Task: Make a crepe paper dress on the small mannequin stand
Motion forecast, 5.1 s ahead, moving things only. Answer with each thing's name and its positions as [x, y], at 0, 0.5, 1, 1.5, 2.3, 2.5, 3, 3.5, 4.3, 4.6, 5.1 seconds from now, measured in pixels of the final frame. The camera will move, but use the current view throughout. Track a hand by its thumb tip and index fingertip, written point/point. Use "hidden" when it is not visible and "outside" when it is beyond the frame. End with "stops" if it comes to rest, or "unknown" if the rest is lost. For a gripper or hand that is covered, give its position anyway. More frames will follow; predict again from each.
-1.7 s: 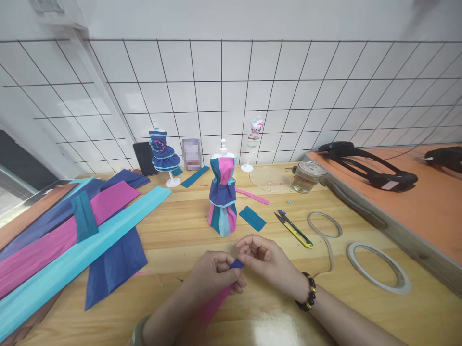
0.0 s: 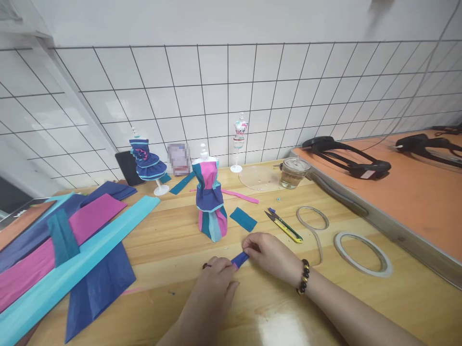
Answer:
left hand: [231, 283]/[240, 276] [229, 276]/[237, 287] [231, 275]/[238, 282] [228, 270]/[236, 283] [227, 271]/[236, 270] [227, 270]/[235, 264] [226, 271]/[235, 262] [227, 273]/[235, 262] [228, 272]/[236, 263] [227, 272]/[236, 264] [228, 271]/[238, 273]
right hand: [250, 249]/[247, 256] [245, 260]/[241, 261] [246, 259]/[244, 265] [244, 259]/[244, 267] [247, 257]/[247, 266] [247, 257]/[246, 265] [247, 253]/[248, 261] [255, 278]/[242, 286] [261, 273]/[247, 277] [266, 274]/[248, 274] [258, 256]/[258, 258]

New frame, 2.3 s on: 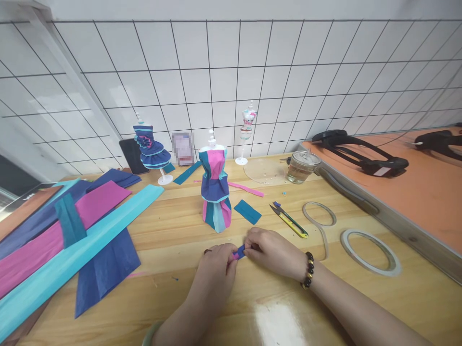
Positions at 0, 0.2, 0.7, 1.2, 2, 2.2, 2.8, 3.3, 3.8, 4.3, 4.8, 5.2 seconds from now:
right hand: [250, 249]/[250, 257] [250, 249]/[249, 256] [251, 245]/[251, 253] [258, 269]/[245, 276] [264, 264]/[250, 267] [269, 265]/[250, 265] [262, 248]/[261, 250] [255, 245]/[256, 254] [259, 245]/[258, 253] [256, 242]/[259, 245] [253, 240]/[264, 243] [250, 255]/[244, 266]

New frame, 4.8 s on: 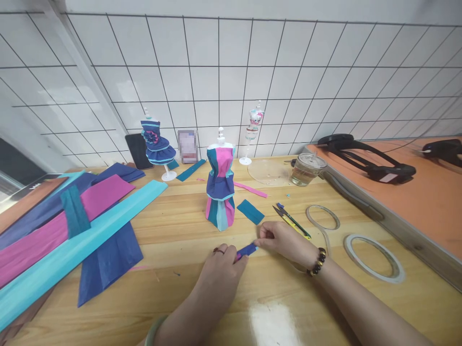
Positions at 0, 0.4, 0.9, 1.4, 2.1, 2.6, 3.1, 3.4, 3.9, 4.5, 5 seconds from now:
pink and navy crepe paper strip: [242, 253] [237, 255] [232, 259] [230, 260] [228, 261] [227, 262] [222, 265] [226, 263] [227, 261] [224, 264] [231, 260]
left hand: [236, 263]/[245, 260] [234, 264]/[243, 265] [222, 275]/[218, 276] [210, 271]/[207, 279] [211, 270]/[210, 278] [211, 270]/[210, 279] [201, 275]/[200, 280] [223, 259]/[213, 262] [228, 262]/[214, 266] [213, 273]/[200, 268] [225, 256]/[224, 265]
right hand: [256, 240]/[267, 244] [253, 254]/[247, 265] [247, 252]/[251, 260] [247, 252]/[250, 260] [241, 261]/[234, 267] [235, 274]/[231, 274] [233, 274]/[235, 279] [233, 272]/[236, 278] [234, 273]/[236, 277] [233, 273]/[236, 277] [235, 275]/[233, 274]

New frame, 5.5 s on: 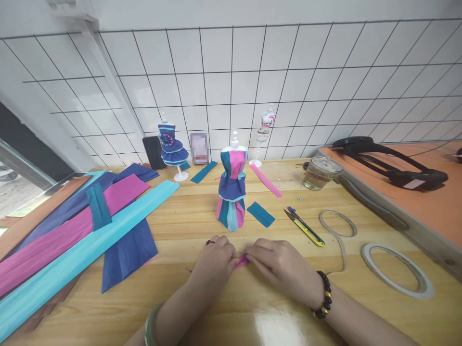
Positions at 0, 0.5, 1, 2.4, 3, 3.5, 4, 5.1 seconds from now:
pink and navy crepe paper strip: [241, 261] [247, 260] [247, 262] [245, 265] [246, 259] [245, 254] [243, 255] [241, 249]
left hand: [235, 257]/[235, 265] [239, 259]/[240, 262] [239, 259]/[242, 270] [256, 274]/[253, 272] [250, 262]/[245, 265] [245, 257]/[241, 259] [244, 257]/[240, 258] [239, 250]/[238, 253]
right hand: [252, 255]/[247, 259] [255, 247]/[252, 253] [254, 253]/[260, 264] [251, 258]/[254, 265] [252, 258]/[253, 261] [256, 249]/[249, 247] [254, 253]/[251, 257] [255, 248]/[256, 246]

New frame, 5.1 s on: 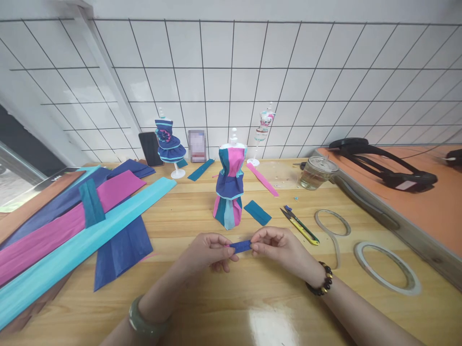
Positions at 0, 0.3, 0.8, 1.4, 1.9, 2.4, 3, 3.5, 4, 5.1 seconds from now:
pink and navy crepe paper strip: [238, 247] [238, 249] [238, 249] [239, 254] [240, 254] [235, 263] [237, 259] [236, 251] [236, 244] [234, 248]
left hand: [236, 248]/[234, 251] [236, 249]/[234, 250] [235, 247]/[232, 245] [232, 254]/[234, 255] [235, 257]/[232, 258] [237, 271]/[238, 263] [238, 265]/[238, 274] [237, 257]/[236, 249] [232, 243]/[232, 242] [230, 252]/[234, 245]
right hand: [251, 246]/[252, 244] [251, 248]/[247, 242] [253, 248]/[253, 248] [259, 256]/[256, 254] [256, 254]/[255, 256] [248, 264]/[246, 258] [246, 268]/[239, 256] [248, 249]/[245, 248] [253, 245]/[248, 242] [249, 246]/[247, 246]

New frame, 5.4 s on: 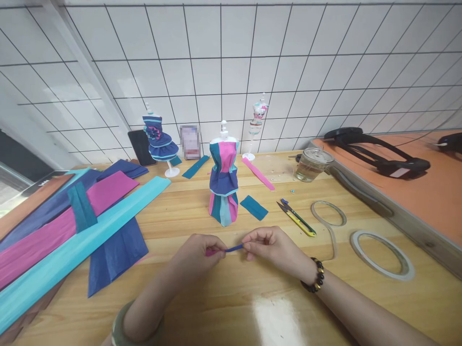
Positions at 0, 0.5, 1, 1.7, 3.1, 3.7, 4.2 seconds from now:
pink and navy crepe paper strip: [230, 249] [235, 271] [235, 266] [237, 265] [235, 262] [235, 259] [234, 267]
left hand: [224, 253]/[229, 256] [236, 284]/[241, 283] [236, 276]/[239, 269] [241, 268]/[237, 282] [237, 268]/[234, 272] [234, 264]/[228, 267] [234, 272]/[230, 274]
right hand: [242, 245]/[242, 246] [245, 250]/[242, 259] [244, 257]/[240, 253] [241, 260]/[239, 260] [246, 258]/[244, 253] [248, 253]/[243, 261] [241, 271]/[237, 266]

